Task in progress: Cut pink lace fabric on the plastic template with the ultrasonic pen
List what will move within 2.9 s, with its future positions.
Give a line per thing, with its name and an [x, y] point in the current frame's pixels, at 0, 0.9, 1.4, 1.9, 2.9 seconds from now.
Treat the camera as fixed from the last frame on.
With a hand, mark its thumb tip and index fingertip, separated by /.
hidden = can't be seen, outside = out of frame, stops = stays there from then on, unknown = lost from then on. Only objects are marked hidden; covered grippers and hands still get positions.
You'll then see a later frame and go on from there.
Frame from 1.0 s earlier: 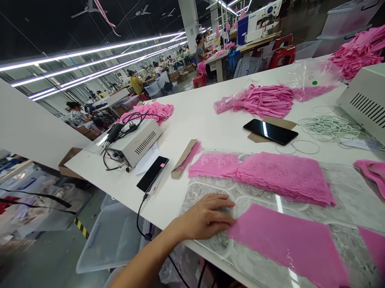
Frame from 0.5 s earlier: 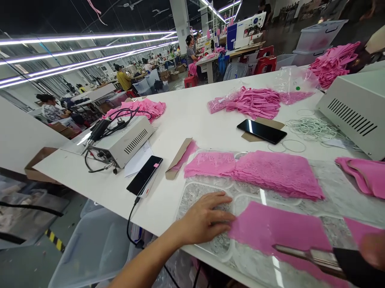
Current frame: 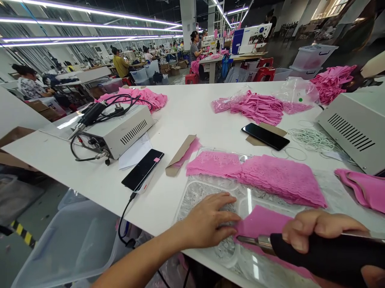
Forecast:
black ultrasonic pen with metal tip: [319, 253] [319, 244] [318, 239] [350, 235] outside
left hand: [237, 233]/[240, 222] [232, 229]/[239, 220] [215, 227]/[238, 236] [223, 230]/[241, 233] [253, 228]/[261, 223]

